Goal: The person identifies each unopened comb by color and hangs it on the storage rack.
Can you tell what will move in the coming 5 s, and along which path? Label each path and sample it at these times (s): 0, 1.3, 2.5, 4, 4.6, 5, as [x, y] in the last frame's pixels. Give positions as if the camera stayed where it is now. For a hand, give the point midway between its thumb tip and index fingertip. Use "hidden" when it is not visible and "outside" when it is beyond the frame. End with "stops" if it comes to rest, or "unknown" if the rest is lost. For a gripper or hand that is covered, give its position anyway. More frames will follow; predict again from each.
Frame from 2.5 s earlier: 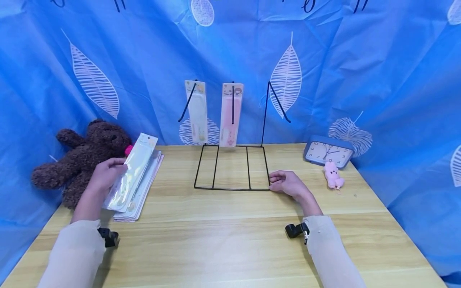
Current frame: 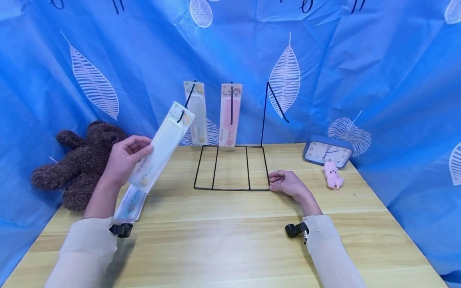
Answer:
pale yellow packaged comb: [162, 147] [191, 130] [196, 117] stops
pale yellow packaged comb: [133, 198] [133, 198] [133, 198] [133, 198] [133, 198] [136, 183]
left hand: [150, 145] [180, 130] [172, 132] [129, 173] [134, 180] [127, 177]

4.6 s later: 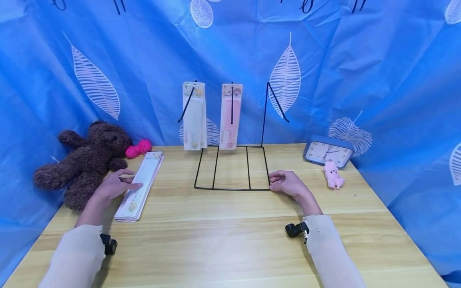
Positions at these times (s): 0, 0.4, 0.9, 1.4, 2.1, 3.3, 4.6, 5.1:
pale yellow packaged comb: [140, 186] [137, 182] [135, 175] [141, 161] [149, 156] [158, 151] [185, 142] [189, 135]
left hand: [135, 180] [128, 177] [124, 170] [128, 160] [132, 161] [142, 156] [174, 150] [179, 142]

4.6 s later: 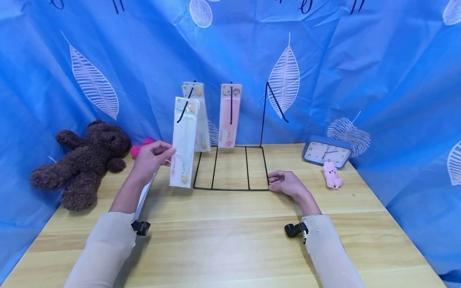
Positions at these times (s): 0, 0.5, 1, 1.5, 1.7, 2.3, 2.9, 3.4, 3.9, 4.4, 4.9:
pale yellow packaged comb: [184, 142] [188, 135] [191, 130] [191, 125] [191, 124] [194, 120] stops
pale yellow packaged comb: [145, 190] [145, 190] [145, 190] [145, 190] [145, 190] [145, 190] [145, 190] [145, 190] [145, 190] [145, 190] [134, 183]
left hand: [173, 150] [178, 142] [181, 135] [182, 131] [181, 131] [169, 137] [151, 153] [142, 164] [139, 174] [136, 177] [130, 175]

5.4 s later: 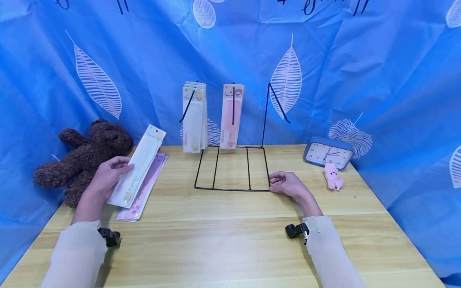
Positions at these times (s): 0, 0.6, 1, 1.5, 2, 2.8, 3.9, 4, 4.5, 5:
pale yellow packaged comb: [138, 166] [145, 158] [149, 155] [156, 151] [163, 148] [179, 134] [197, 118] stops
left hand: [131, 163] [131, 156] [135, 155] [140, 153] [150, 148] [166, 134] [180, 132] [177, 134] [163, 146] [147, 161]

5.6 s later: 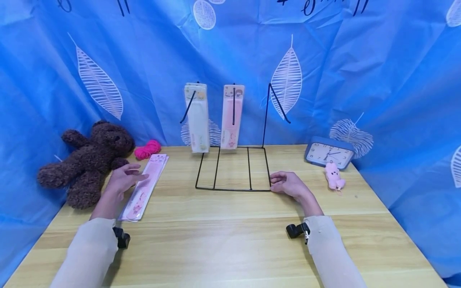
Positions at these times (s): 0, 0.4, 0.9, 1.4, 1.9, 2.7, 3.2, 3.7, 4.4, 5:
pink packaged comb: [145, 186] [145, 186] [147, 185] [148, 179] [154, 174] [172, 166] [179, 161] [188, 158] [199, 152] [206, 152]
left hand: [141, 171] [142, 176] [141, 173] [141, 164] [149, 159] [168, 153] [174, 150] [180, 148] [190, 144] [197, 143]

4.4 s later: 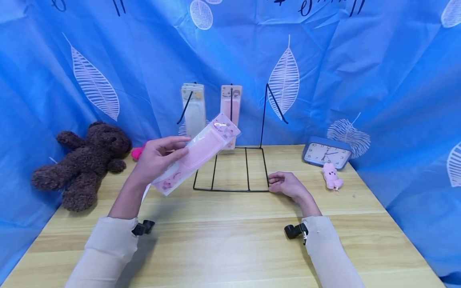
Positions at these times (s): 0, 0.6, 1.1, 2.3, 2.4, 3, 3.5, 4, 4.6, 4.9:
pink packaged comb: [196, 154] [203, 153] [216, 148] [230, 130] [230, 129] [228, 124] [229, 120] stops
left hand: [187, 145] [195, 144] [207, 140] [219, 123] [219, 123] [219, 123] [212, 129] [190, 138] [165, 151] [157, 157]

